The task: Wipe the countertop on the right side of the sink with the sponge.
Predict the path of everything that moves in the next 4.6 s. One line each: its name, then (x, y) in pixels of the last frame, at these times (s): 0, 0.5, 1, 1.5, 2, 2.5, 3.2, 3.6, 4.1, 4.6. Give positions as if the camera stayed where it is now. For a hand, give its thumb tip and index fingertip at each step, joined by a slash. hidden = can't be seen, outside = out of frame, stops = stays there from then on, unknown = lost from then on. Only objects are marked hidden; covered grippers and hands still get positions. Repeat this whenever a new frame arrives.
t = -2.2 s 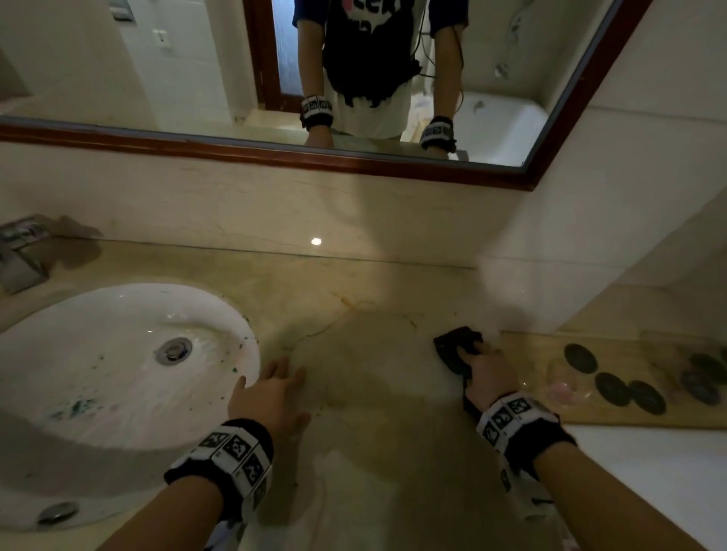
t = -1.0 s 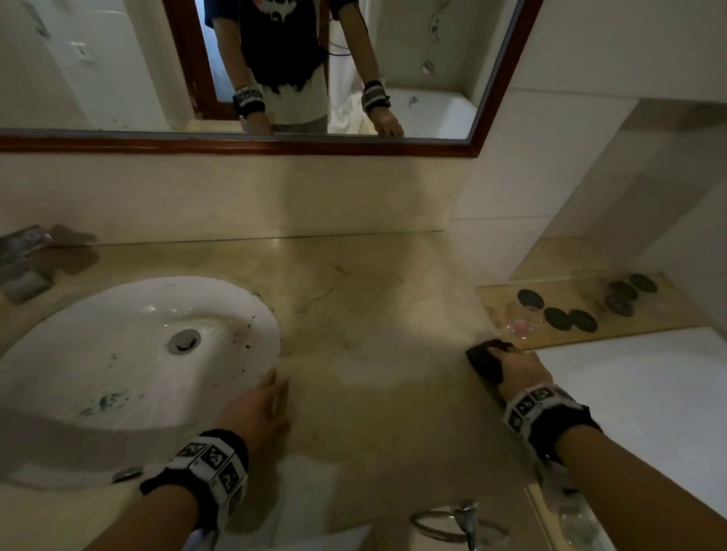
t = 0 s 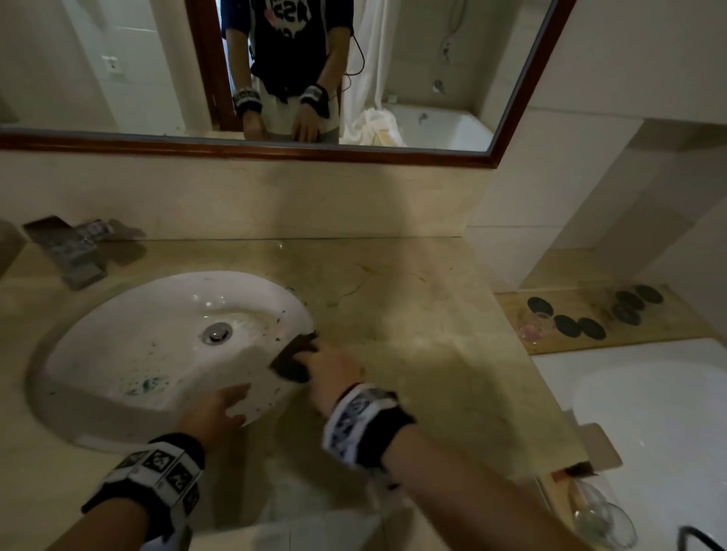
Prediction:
dark sponge cloth: (295, 358) (533, 392) (457, 418) (246, 415) (117, 462) (148, 435) (255, 382) (336, 313) (235, 379) (94, 342)
left hand: (243, 417)/(246, 385) (276, 428)/(275, 404) (268, 427)/(278, 404) (142, 429)/(186, 404) (64, 427)/(108, 400) (68, 426)/(103, 408) (78, 429)/(108, 412) (88, 423)/(112, 411) (119, 403)/(138, 400) (107, 320)/(114, 320)
right hand: (306, 372)/(296, 356) (550, 413)/(527, 378) (456, 460)/(453, 405) (226, 452)/(251, 404) (107, 510)/(108, 476) (168, 448)/(147, 428) (274, 389)/(246, 379) (341, 341)/(337, 307) (239, 387)/(240, 369) (87, 342)/(86, 336)

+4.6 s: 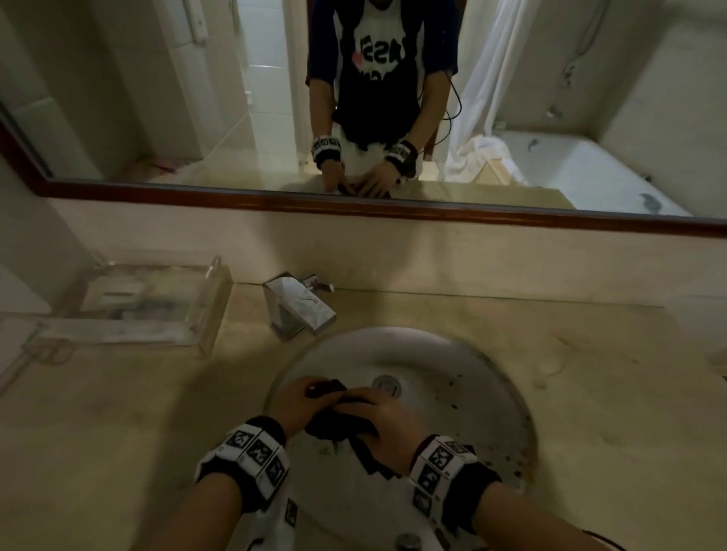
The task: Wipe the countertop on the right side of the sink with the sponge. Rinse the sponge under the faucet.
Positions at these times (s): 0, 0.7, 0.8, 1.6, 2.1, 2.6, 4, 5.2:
dark sponge cloth: (336, 416) (327, 379) (328, 377) (333, 371) (325, 370) (337, 379) (342, 373) (331, 369)
left hand: (343, 391)/(338, 386) (330, 362)/(322, 354) (334, 361)/(323, 356) (334, 354)/(327, 359) (320, 349)/(304, 349) (344, 362)/(336, 336) (335, 358)/(336, 353) (323, 337)/(331, 345)
right hand: (346, 424)/(333, 411) (330, 291)/(328, 287) (337, 286)/(326, 283) (337, 281)/(333, 286) (318, 378)/(318, 349) (321, 344)/(327, 355) (353, 345)/(353, 365) (318, 357)/(318, 347)

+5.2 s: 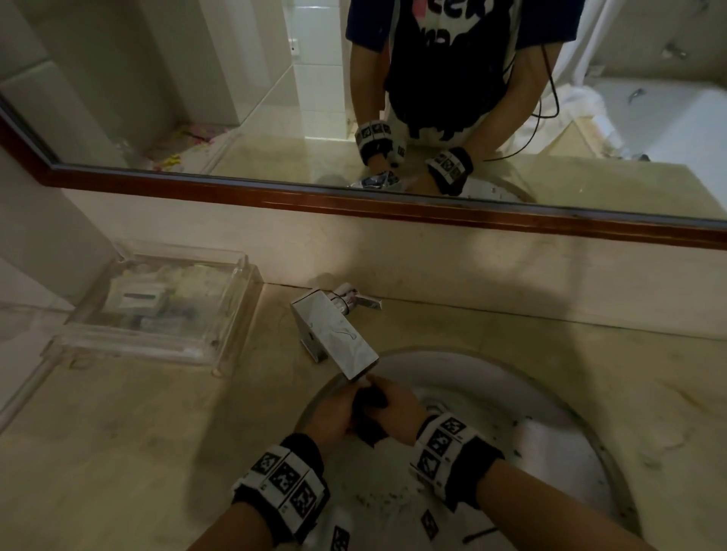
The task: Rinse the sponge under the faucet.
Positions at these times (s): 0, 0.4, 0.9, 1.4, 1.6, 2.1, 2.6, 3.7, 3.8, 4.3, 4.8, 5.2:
dark sponge cloth: (368, 414) (370, 439) (371, 419) (384, 419) (377, 416) (362, 430) (368, 433) (412, 447) (434, 470) (536, 509) outside outside
left hand: (360, 374)/(370, 380) (393, 398)/(378, 394) (365, 382)/(365, 377) (388, 419)/(395, 407) (360, 378)/(358, 380) (380, 405)/(364, 380) (372, 389)/(365, 375) (411, 439)/(420, 417) (429, 458)/(435, 426) (544, 541)/(542, 483) outside outside
right hand: (353, 398)/(354, 378) (356, 378)/(354, 381) (372, 380)/(383, 337) (379, 377)/(385, 378) (388, 382)/(386, 374) (374, 388)/(368, 361) (349, 385)/(374, 387) (431, 442)/(428, 387) (451, 445)/(451, 422) (588, 472)/(596, 488) outside/(599, 471) outside/(603, 533)

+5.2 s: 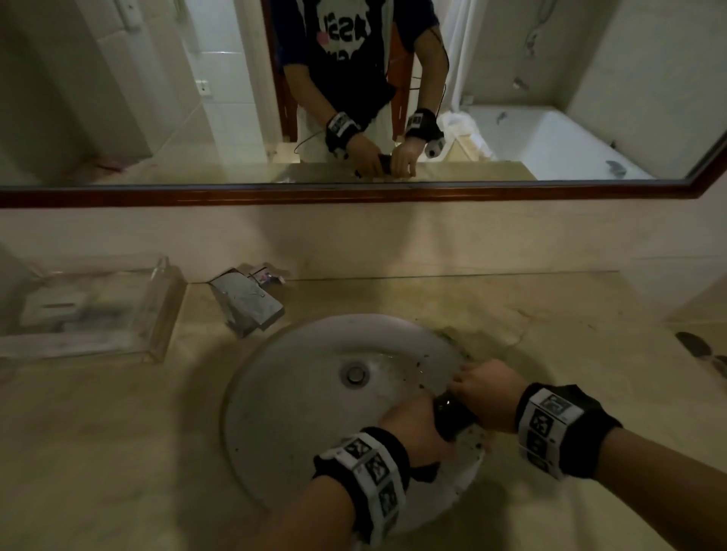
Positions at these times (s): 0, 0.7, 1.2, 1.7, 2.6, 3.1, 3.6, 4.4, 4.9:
dark sponge cloth: (448, 420) (440, 443) (457, 406) (445, 409) (426, 414) (400, 319) (380, 330) (390, 397) (384, 330)
left hand: (453, 444)/(446, 429) (461, 425)/(461, 426) (454, 419)/(450, 427) (447, 411)/(435, 416) (427, 435)/(421, 435) (388, 316)/(389, 301) (379, 334)/(384, 307) (406, 424)/(396, 427) (386, 344)/(363, 349)
right hand: (463, 410)/(457, 397) (486, 454)/(443, 379) (460, 391)/(455, 388) (448, 421)/(435, 388) (452, 434)/(447, 421) (403, 334)/(413, 336) (386, 341)/(385, 328) (395, 388)/(393, 380) (394, 325)/(411, 337)

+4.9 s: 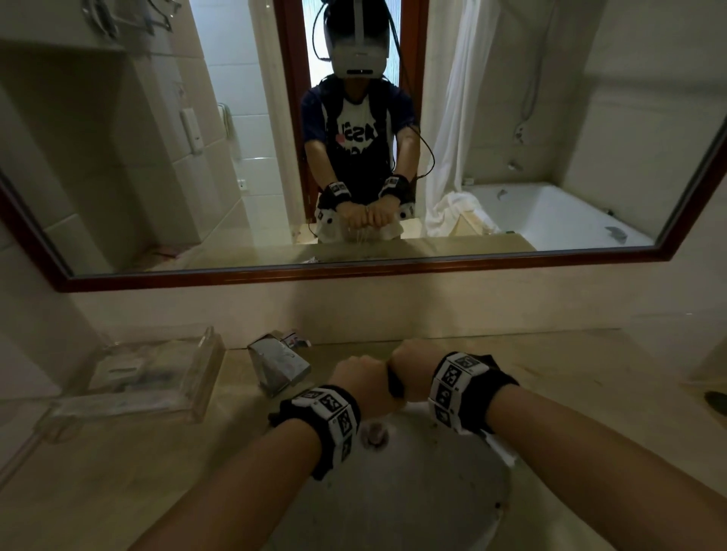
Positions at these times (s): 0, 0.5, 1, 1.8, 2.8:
dark sponge cloth: (394, 381) (391, 382) (385, 376) (324, 401) (143, 352)
left hand: (396, 393)/(377, 397) (396, 392)/(373, 401) (370, 405)/(356, 392) (299, 400)/(284, 383) (121, 355)/(119, 331)
right hand: (403, 376)/(416, 385) (400, 382)/(410, 385) (405, 386)/(395, 353) (359, 397)/(349, 387) (164, 353)/(162, 339)

